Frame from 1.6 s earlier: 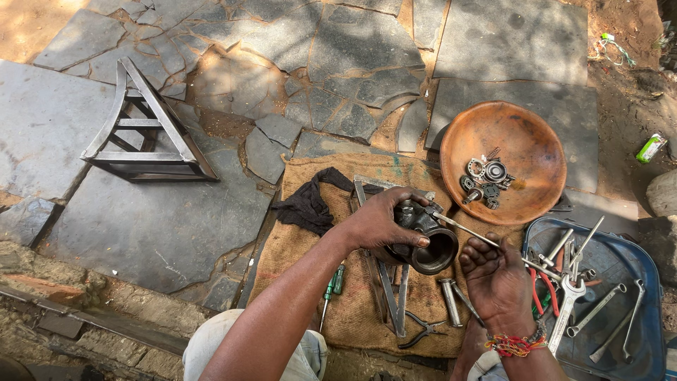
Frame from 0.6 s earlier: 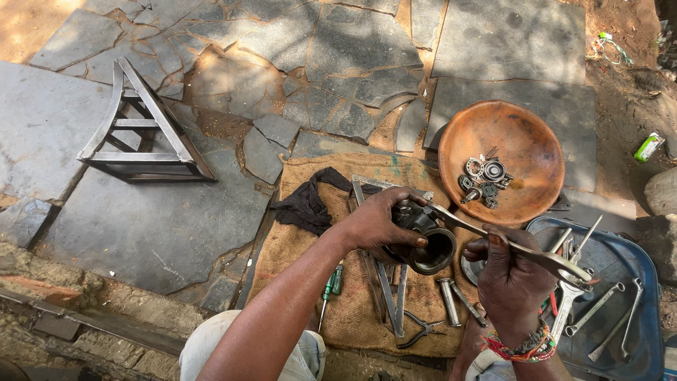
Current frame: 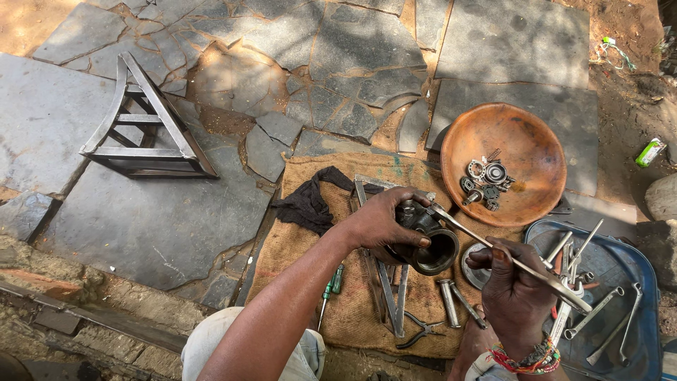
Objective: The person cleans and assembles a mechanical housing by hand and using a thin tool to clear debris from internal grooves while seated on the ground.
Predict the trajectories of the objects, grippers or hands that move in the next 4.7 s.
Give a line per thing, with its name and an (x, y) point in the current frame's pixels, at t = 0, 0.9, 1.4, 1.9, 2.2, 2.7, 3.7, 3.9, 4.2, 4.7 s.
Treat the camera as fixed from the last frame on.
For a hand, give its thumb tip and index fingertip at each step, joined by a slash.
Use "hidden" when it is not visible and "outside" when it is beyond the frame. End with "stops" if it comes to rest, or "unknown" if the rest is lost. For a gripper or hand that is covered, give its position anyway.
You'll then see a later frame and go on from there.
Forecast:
large double open-end wrench: (506, 255) (496, 246) (540, 242) (513, 252) (516, 257) (513, 261) (497, 245) (486, 239) (493, 240) (541, 244)
right hand: (498, 248)/(492, 245) (506, 236)/(489, 239) (533, 234)/(516, 233) (504, 244)/(497, 241) (509, 247)/(498, 245) (509, 250)/(500, 249) (509, 238)/(492, 239) (496, 233)/(482, 235) (511, 234)/(495, 237) (538, 236)/(528, 233)

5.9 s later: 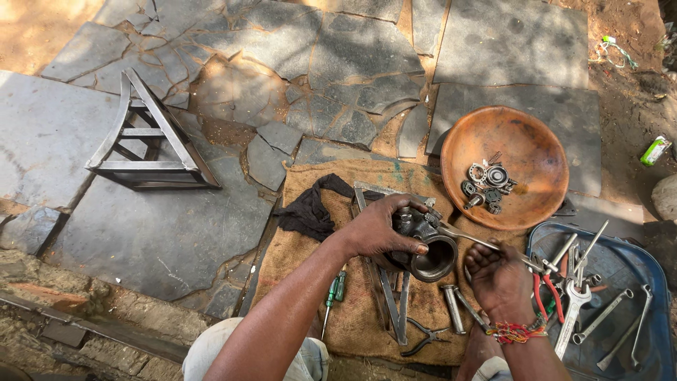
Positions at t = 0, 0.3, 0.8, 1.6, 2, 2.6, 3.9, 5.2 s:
large double open-end wrench: (491, 247) (544, 227) (515, 237) (510, 244) (491, 247) (520, 251) (556, 231) (492, 248)
right hand: (505, 243)/(492, 243) (570, 230)/(545, 225) (504, 238)/(495, 226) (501, 243)/(490, 231) (477, 243)/(472, 233) (531, 245)/(514, 239) (540, 222)/(528, 217) (493, 237)/(481, 241)

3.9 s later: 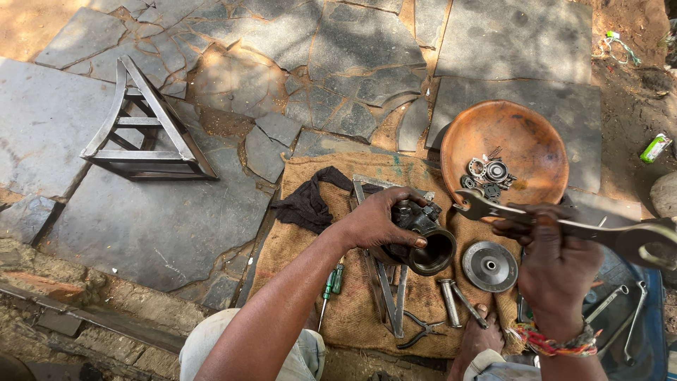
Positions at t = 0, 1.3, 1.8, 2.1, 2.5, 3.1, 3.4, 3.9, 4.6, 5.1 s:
large double open-end wrench: (561, 225) (493, 242) (517, 239) (548, 230) (506, 239) (486, 244) (507, 244) (479, 235) (542, 234) (505, 244)
right hand: (545, 216)/(532, 211) (495, 231)/(482, 234) (524, 231)/(511, 231) (526, 226)/(518, 212) (476, 234)/(473, 221) (459, 235)/(460, 225) (481, 233)/(476, 226) (484, 227)/(474, 233) (520, 231)/(517, 219) (487, 240)/(482, 230)

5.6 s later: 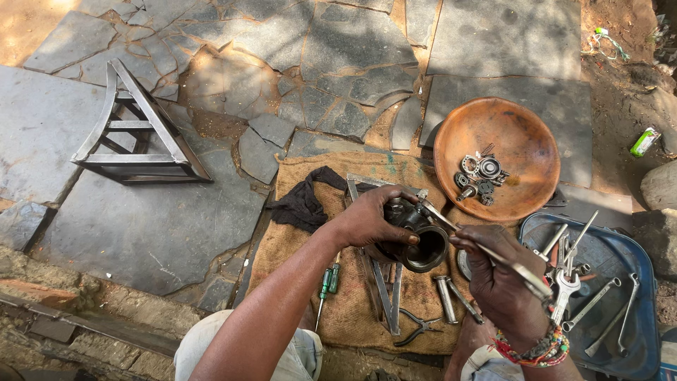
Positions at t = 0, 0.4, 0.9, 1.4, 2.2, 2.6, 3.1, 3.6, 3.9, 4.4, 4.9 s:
large double open-end wrench: (482, 248) (491, 246) (480, 231) (539, 216) (511, 236) (502, 231) (504, 229) (513, 242) (486, 242) (502, 239) (481, 239)
right hand: (461, 239)/(459, 230) (468, 235)/(462, 227) (483, 222)/(472, 226) (534, 212)/(522, 202) (489, 233)/(482, 223) (501, 227)/(485, 224) (502, 220)/(493, 217) (478, 234)/(474, 222) (456, 236)/(454, 222) (489, 230)/(477, 229) (481, 233)/(472, 233)

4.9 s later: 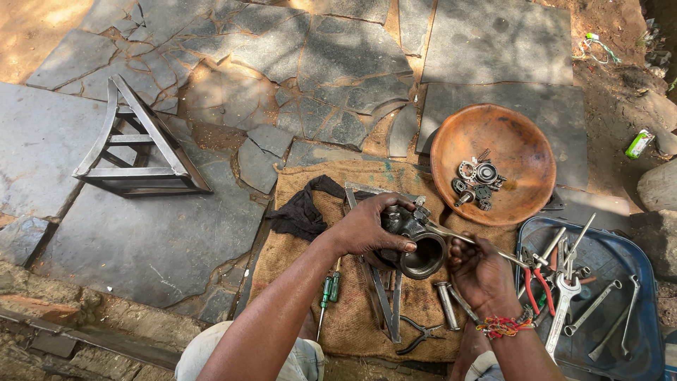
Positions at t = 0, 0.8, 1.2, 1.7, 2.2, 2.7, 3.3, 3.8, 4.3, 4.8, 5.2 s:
large double open-end wrench: (476, 242) (499, 225) (490, 236) (471, 235) (471, 236) (491, 235) (496, 238) (474, 250) (512, 239) (502, 237) (510, 227)
right hand: (476, 236)/(467, 237) (470, 221)/(464, 211) (460, 231)/(455, 222) (472, 228)/(463, 234) (476, 229)/(468, 233) (498, 230)/(488, 230) (472, 233)/(468, 226) (452, 238)/(455, 233) (492, 229)/(484, 227) (501, 224)/(485, 225) (473, 221)/(466, 212)

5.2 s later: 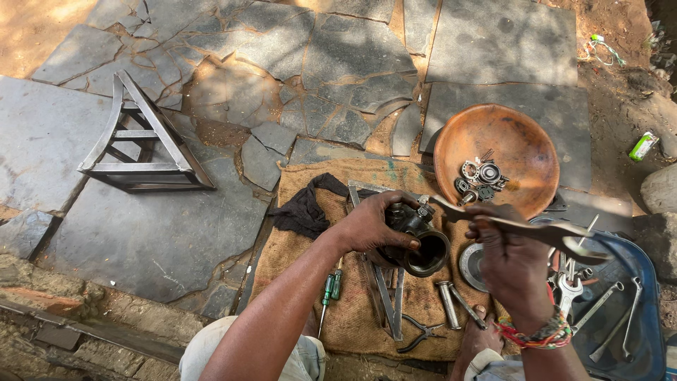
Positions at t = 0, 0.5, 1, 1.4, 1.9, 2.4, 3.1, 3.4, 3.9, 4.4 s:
large double open-end wrench: (516, 226) (484, 238) (474, 234) (468, 238) (538, 221) (504, 247) (491, 243) (479, 236) (528, 231) (490, 239)
right hand: (479, 221)/(472, 211) (455, 231)/(448, 220) (475, 225)/(466, 231) (471, 231)/(466, 237) (537, 212)/(517, 211) (481, 240)/(472, 229) (497, 235)/(478, 236) (484, 229)/(474, 230) (508, 227)/(496, 216) (465, 236)/(462, 224)

